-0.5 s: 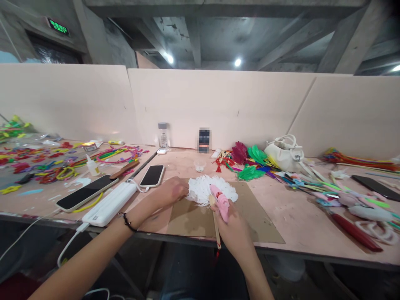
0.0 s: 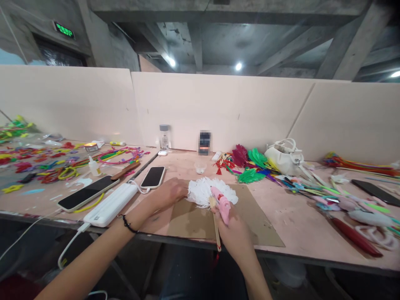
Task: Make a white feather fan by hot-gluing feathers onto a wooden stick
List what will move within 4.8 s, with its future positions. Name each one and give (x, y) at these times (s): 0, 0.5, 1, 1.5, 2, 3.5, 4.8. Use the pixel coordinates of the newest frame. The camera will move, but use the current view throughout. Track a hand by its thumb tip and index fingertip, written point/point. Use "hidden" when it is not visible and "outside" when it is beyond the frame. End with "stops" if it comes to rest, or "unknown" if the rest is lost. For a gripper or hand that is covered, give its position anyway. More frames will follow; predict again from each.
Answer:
pink hot glue gun: (223, 204) (222, 204) (221, 205) (220, 204) (220, 203) (239, 202) (240, 206)
teal tweezers: hidden hidden (166, 158) hidden hidden (195, 210) (208, 219)
left hand: (191, 194)/(189, 200) (187, 191)/(183, 196) (171, 155)/(172, 154) (205, 162)/(204, 158) (206, 164)/(205, 161) (204, 212)/(202, 217) (218, 222)/(213, 226)
right hand: (219, 211)/(216, 198) (218, 210)/(216, 196) (217, 209)/(216, 203) (218, 208)/(216, 210) (217, 207)/(215, 207) (225, 204)/(227, 206) (219, 215)/(225, 212)

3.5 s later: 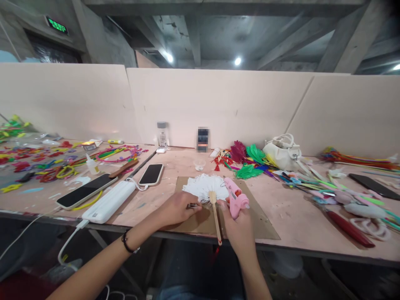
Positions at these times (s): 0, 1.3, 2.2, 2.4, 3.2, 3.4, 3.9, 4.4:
pink hot glue gun: (236, 197) (236, 201) (241, 199) (241, 200) (247, 214) (241, 221) stops
teal tweezers: (193, 206) (204, 214) (205, 208) (205, 208) (196, 215) (195, 217) stops
small white feather: hidden hidden (217, 213) (217, 213) (204, 201) stops
left hand: (201, 208)/(199, 213) (214, 217)/(210, 221) (209, 214)/(219, 211) (209, 214)/(218, 210) (202, 203)/(205, 213) (200, 204)/(203, 211) stops
right hand: (222, 200)/(223, 201) (215, 211)/(221, 208) (221, 209)/(227, 207) (221, 210)/(227, 207) (244, 219)/(231, 224) (240, 227)/(224, 231) (235, 227)/(224, 240) (235, 227)/(225, 242)

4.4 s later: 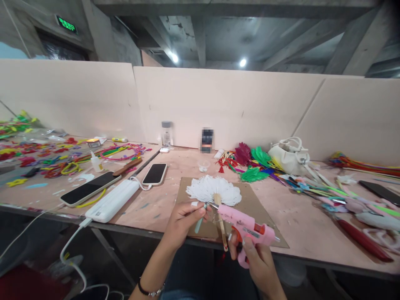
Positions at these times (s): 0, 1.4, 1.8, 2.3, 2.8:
pink hot glue gun: (246, 227) (245, 225) (252, 216) (239, 205) (232, 206)
teal tweezers: (200, 221) (197, 220) (175, 200) (196, 177) hidden
small white feather: (208, 204) (209, 204) (176, 181) (203, 177) hidden
left hand: (206, 209)/(210, 215) (205, 208)/(208, 215) (179, 188)/(181, 187) (203, 179)/(194, 185) (199, 185)/(197, 189)
right hand: (243, 233)/(231, 248) (242, 232)/(232, 245) (244, 220)/(234, 221) (228, 208)/(224, 207) (224, 209)/(219, 211)

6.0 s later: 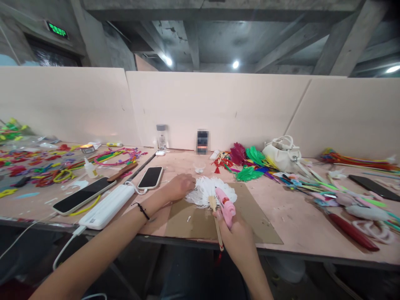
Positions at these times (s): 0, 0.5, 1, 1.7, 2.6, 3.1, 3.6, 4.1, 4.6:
teal tweezers: hidden hidden hidden hidden (183, 173) (184, 209) (181, 209) (193, 209) (204, 215)
small white feather: (189, 218) (189, 218) (189, 218) (189, 218) (189, 218) (189, 219) (188, 215) (199, 215) (212, 214)
left hand: (194, 187)/(191, 193) (194, 187)/(191, 193) (193, 188)/(191, 193) (195, 188)/(192, 191) (186, 175)/(186, 176) (188, 220)/(195, 223) (187, 219)/(188, 220) (193, 213)/(196, 214) (210, 217)/(210, 218)
right hand: (221, 211)/(220, 196) (220, 211)/(218, 198) (220, 211)/(219, 196) (220, 211)/(216, 205) (219, 212)/(217, 205) (220, 211)/(217, 202) (220, 212)/(217, 207) (218, 212)/(220, 208) (213, 218)/(214, 214)

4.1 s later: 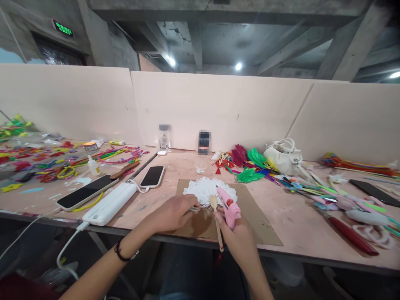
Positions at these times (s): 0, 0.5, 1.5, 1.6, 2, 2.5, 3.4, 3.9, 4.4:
pink hot glue gun: (229, 208) (233, 209) (239, 209) (240, 208) (239, 209) (238, 209) (244, 229) stops
teal tweezers: (194, 208) (205, 215) (200, 207) (203, 210) (205, 212) (206, 213) (201, 222) stops
small white feather: (200, 214) (213, 214) (213, 217) (213, 217) (213, 218) (213, 218) (208, 206) stops
left hand: (194, 212)/(197, 214) (211, 216)/(211, 218) (199, 213)/(204, 214) (200, 213)/(208, 214) (209, 218)/(217, 221) (206, 217)/(215, 225) (207, 210)/(206, 206) stops
right hand: (219, 213)/(221, 209) (214, 218)/(215, 215) (222, 215)/(223, 215) (222, 214)/(224, 215) (221, 216)/(224, 215) (220, 219)/(222, 217) (243, 235)/(223, 238) (242, 237)/(226, 245) (242, 238)/(227, 253)

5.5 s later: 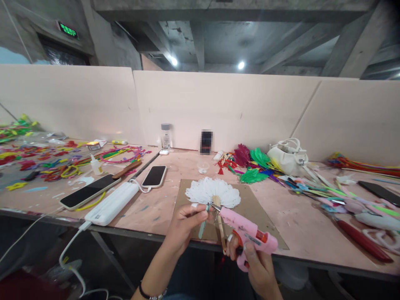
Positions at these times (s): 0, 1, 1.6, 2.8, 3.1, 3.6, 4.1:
pink hot glue gun: (247, 232) (249, 225) (244, 208) (235, 207) stops
teal tweezers: (203, 225) (191, 221) (199, 175) (207, 189) (206, 190) hidden hidden
small white feather: (211, 207) (196, 201) (210, 177) hidden hidden hidden hidden
left hand: (209, 212)/(210, 210) (196, 211)/(192, 207) (204, 179)/(205, 179) (209, 190)/(207, 193) stops
right hand: (245, 240)/(234, 258) (243, 228)/(233, 230) (226, 214)/(234, 214) (224, 217)/(231, 207) stops

